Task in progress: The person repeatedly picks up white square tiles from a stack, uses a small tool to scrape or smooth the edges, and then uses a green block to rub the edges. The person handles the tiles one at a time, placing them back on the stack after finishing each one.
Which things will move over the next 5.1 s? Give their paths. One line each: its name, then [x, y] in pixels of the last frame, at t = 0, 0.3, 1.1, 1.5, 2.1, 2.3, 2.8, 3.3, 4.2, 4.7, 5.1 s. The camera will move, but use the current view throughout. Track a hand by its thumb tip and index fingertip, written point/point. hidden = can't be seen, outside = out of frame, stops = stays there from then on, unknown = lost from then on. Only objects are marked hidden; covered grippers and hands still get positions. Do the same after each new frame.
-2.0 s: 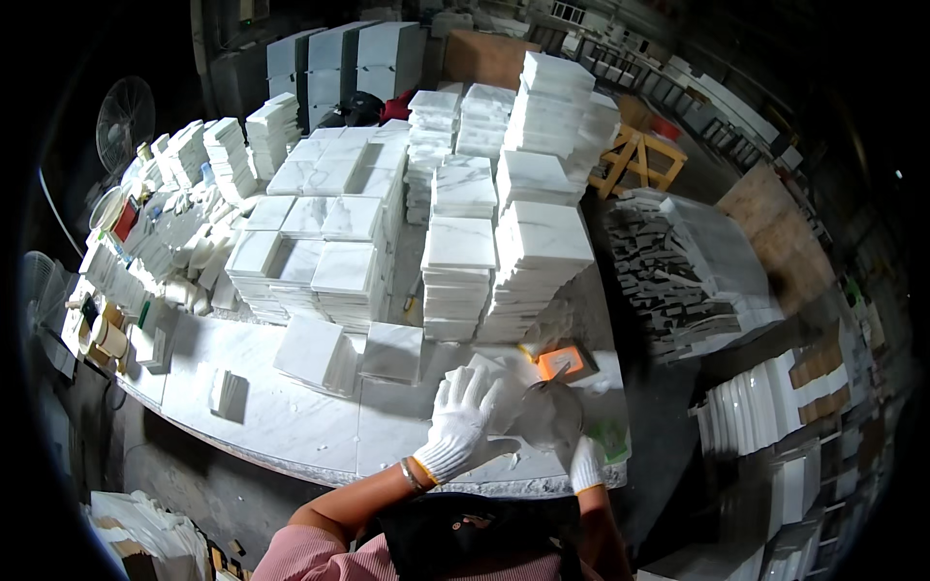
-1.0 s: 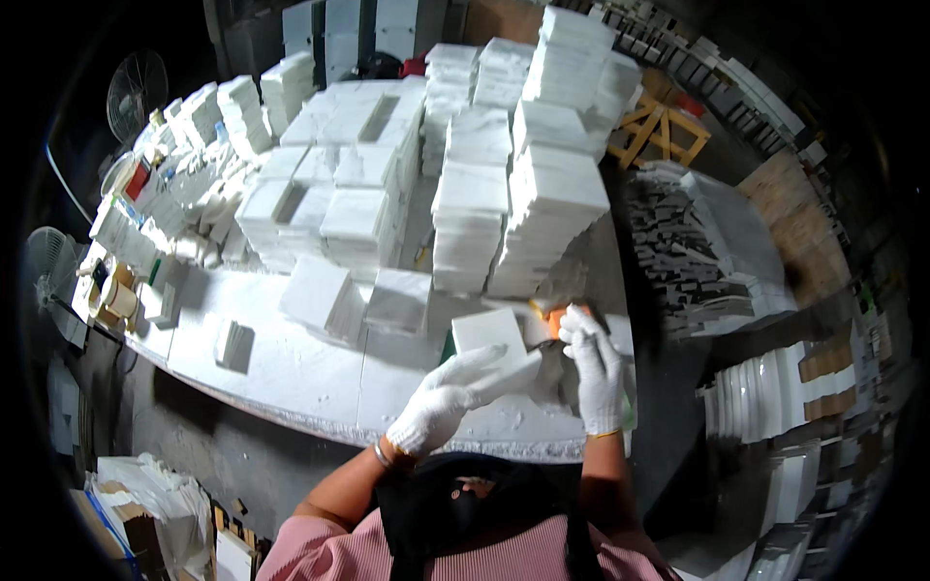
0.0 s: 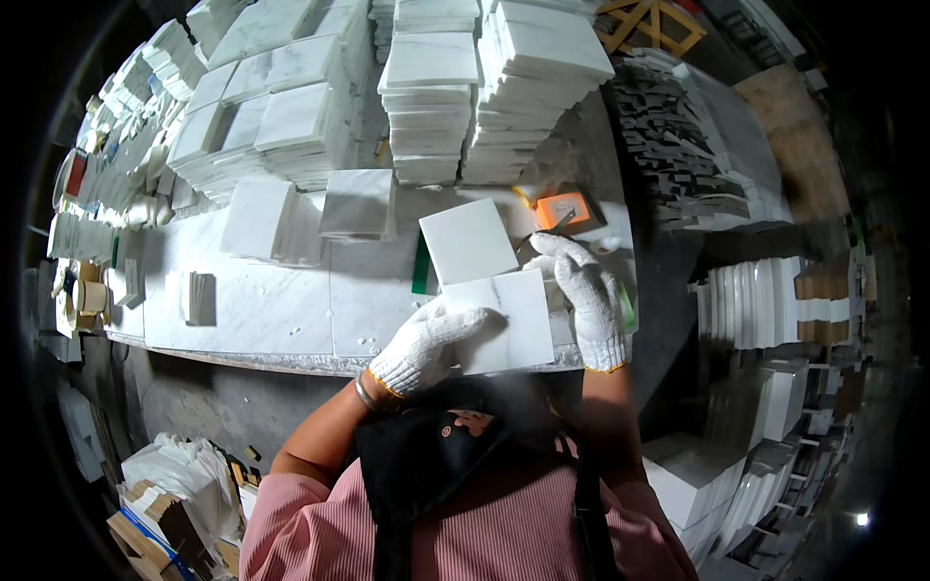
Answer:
white marble tile with dark vein: [500, 321] [498, 306] [496, 267] [509, 270] [502, 291] [507, 294] [514, 303] [475, 272] [422, 274] [415, 268] [313, 257]
left hand: [477, 316]/[489, 295] [476, 300]/[491, 282] [474, 265]/[478, 236] [492, 284]/[483, 255] [479, 285]/[484, 262] [483, 290]/[491, 268] [493, 294]/[499, 277] [438, 261]/[453, 252] [328, 260]/[405, 254] [379, 281]/[397, 254] [289, 276]/[307, 241]
right hand: [557, 259]/[539, 242] [542, 316]/[550, 296] [539, 281]/[541, 259] [562, 256]/[580, 218] [593, 254]/[600, 227] [598, 268]/[583, 251] [572, 281]/[550, 277] [551, 339]/[541, 316] [481, 272]/[470, 245] [471, 267]/[460, 238] [453, 262]/[446, 227]

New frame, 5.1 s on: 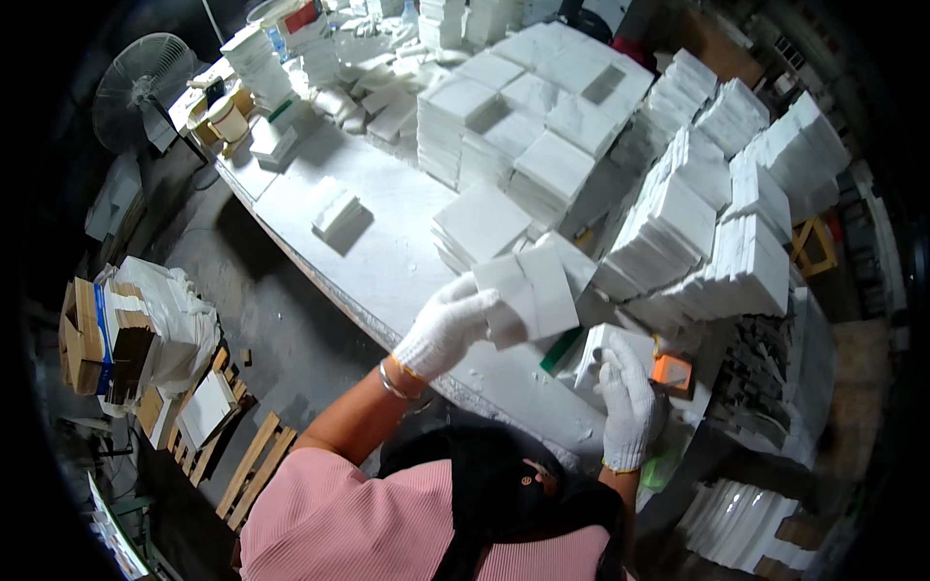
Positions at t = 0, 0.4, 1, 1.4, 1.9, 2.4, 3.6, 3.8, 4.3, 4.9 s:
white marble tile with dark vein: [526, 296] [485, 342] stops
plain white square tile: [623, 353] [623, 353] [623, 353] [623, 353] [623, 353] [618, 366] [619, 366] [631, 370] [640, 422] [628, 453]
left hand: [495, 294]/[508, 271] [468, 340]/[477, 324] [444, 350]/[441, 360] [413, 358]/[404, 363] [526, 406]/[541, 380] [574, 380]/[574, 356] [585, 377]/[570, 355] [599, 382]/[584, 360] [602, 432]/[607, 416] [601, 449]/[600, 439]
right hand: [606, 370]/[614, 340] [579, 393]/[586, 364] [627, 420]/[633, 391] [671, 431]/[679, 413] [641, 402]/[649, 384] [621, 416]/[629, 399] [627, 379]/[642, 359] [635, 381]/[654, 361] [629, 441]/[641, 421] [665, 454]/[669, 444]

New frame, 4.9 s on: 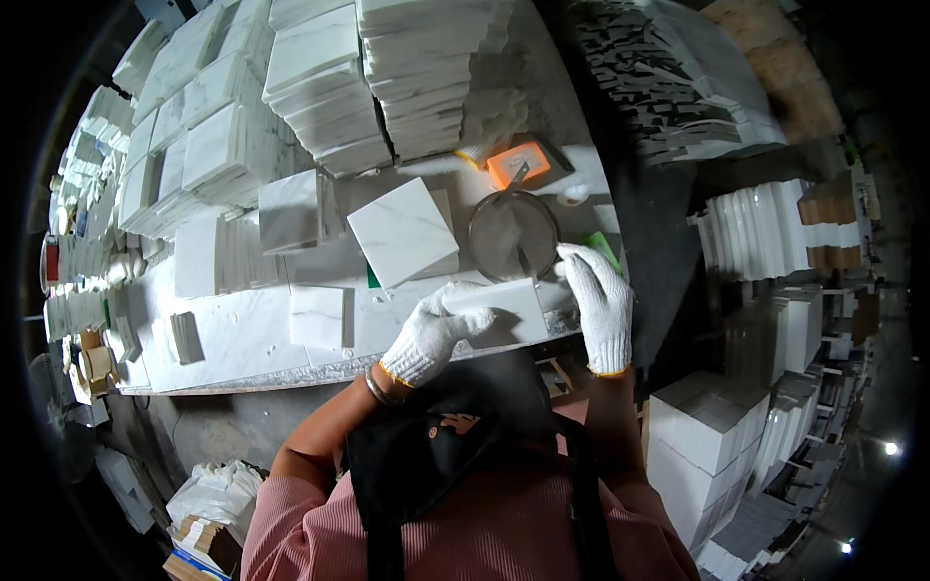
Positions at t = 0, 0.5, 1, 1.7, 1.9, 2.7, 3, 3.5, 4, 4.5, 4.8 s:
plain white square tile: [498, 312] [488, 301] [484, 295] [487, 292] [489, 292] [492, 289] [495, 289] stops
flat metal scraper blade: hidden [531, 273] [544, 254] [540, 251] [541, 254] [543, 248] [535, 254] [540, 251] [543, 250] [546, 266] [544, 260]
left hand: [488, 317]/[487, 302] [473, 298]/[476, 287] [465, 296]/[469, 289] [479, 293]/[475, 289] [477, 288]/[476, 288] [484, 287]/[489, 291] stops
right hand: [568, 266]/[567, 248] [530, 283]/[536, 263] [560, 264]/[559, 253] [566, 267]/[557, 252] [572, 274]/[563, 256] [571, 268]/[562, 249] [552, 267]/[548, 249] [571, 269]/[561, 252] [574, 271]/[566, 252] [577, 282]/[569, 267] [550, 267]/[556, 251]

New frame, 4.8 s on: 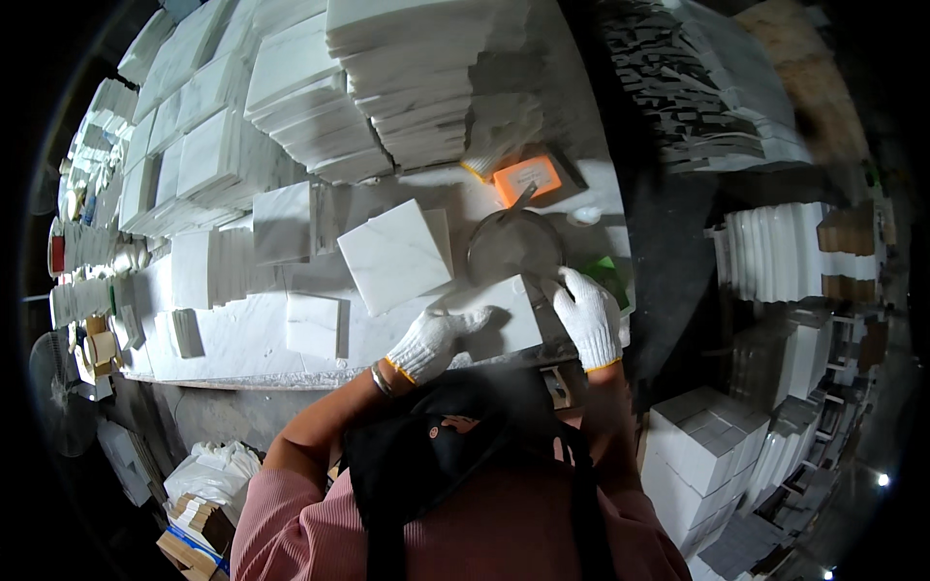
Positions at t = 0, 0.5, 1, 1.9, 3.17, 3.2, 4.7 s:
small white glue bottle: [586, 215] [590, 214] [571, 294] [567, 299] [581, 218] stops
right hand: [553, 288]/[562, 271] [576, 220]/[588, 205] [566, 312]/[575, 279] [563, 314]/[575, 284] [582, 229]/[586, 210] [586, 230]/[589, 209] [585, 298]/[581, 279]

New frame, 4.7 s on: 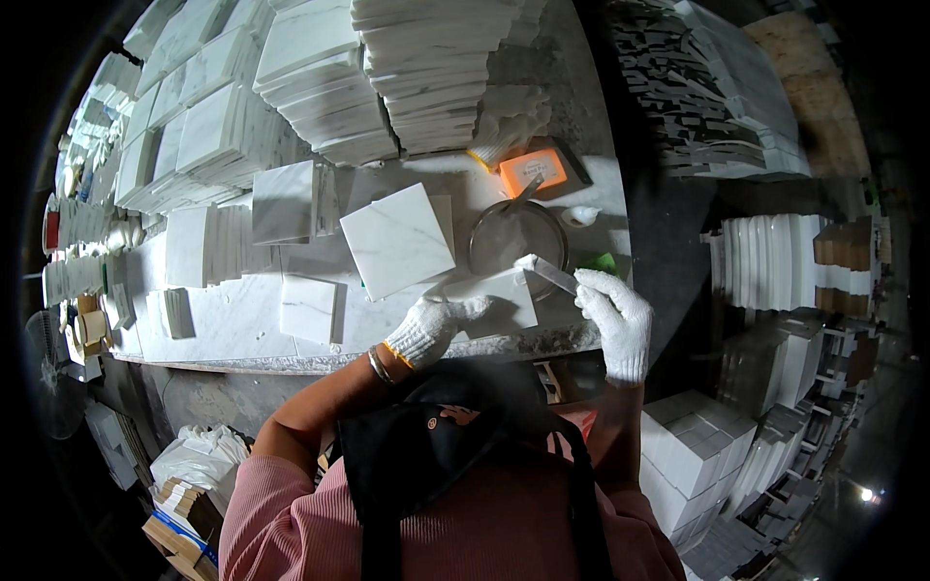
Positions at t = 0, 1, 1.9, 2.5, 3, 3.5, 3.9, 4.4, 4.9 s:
plain white square tile: [493, 302] [498, 307] [500, 308] [500, 309] [499, 309] [496, 307] [511, 308] [503, 319] [495, 336]
small white glue bottle: [583, 215] [589, 226] [572, 285] [571, 287] [581, 279] [585, 214] stops
left hand: [483, 299]/[486, 295] [488, 301]/[499, 298] [491, 302]/[503, 300] [492, 301]/[506, 300] [493, 302]/[506, 302] [486, 303]/[498, 301] [489, 293]/[511, 289] [483, 320]/[493, 297] [474, 328]/[488, 313]
right hand: [586, 293]/[583, 274] [578, 232]/[590, 216] [563, 301]/[574, 276] [564, 300]/[575, 274] [574, 293]/[581, 267] [583, 225]/[590, 207] [609, 248]/[624, 219] [591, 280]/[610, 255] [556, 277]/[557, 267]

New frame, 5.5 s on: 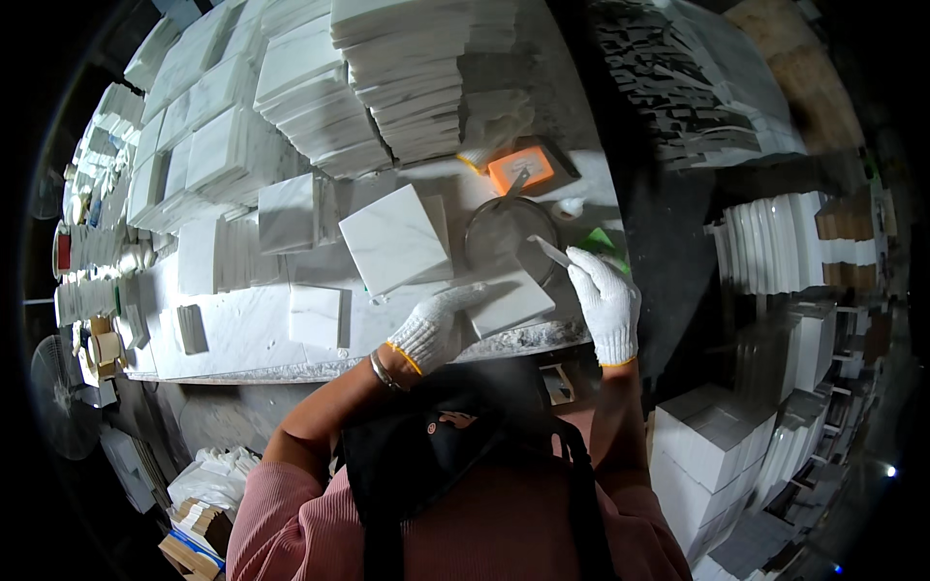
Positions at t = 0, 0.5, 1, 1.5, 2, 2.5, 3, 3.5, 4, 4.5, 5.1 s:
plain white square tile: [506, 302] [456, 280] [409, 253] [408, 247] [409, 246] [409, 246] [406, 247] [409, 247] [397, 248] stops
flat metal scraper blade: [551, 251] [539, 274] [492, 260] [398, 247] [405, 250] [394, 241] [391, 253] [368, 269] [327, 318] [307, 335] [419, 258]
left hand: [487, 284]/[508, 276] [436, 287]/[447, 265] [404, 220]/[405, 165] [420, 300]/[398, 210] [424, 300]/[399, 212] [424, 301]/[401, 212] [425, 298]/[401, 211] [426, 298]/[403, 212] [402, 344]/[339, 264] [396, 359]/[387, 352] [373, 326]/[338, 268]
right hand: [577, 270]/[574, 251] [571, 276]/[571, 274] [563, 266]/[558, 248] [489, 241]/[480, 224] [499, 264]/[493, 244] [495, 256]/[487, 234] [491, 267]/[481, 244] [469, 275]/[463, 255] [440, 327]/[438, 286] [428, 340]/[433, 295] [512, 261]/[514, 259]

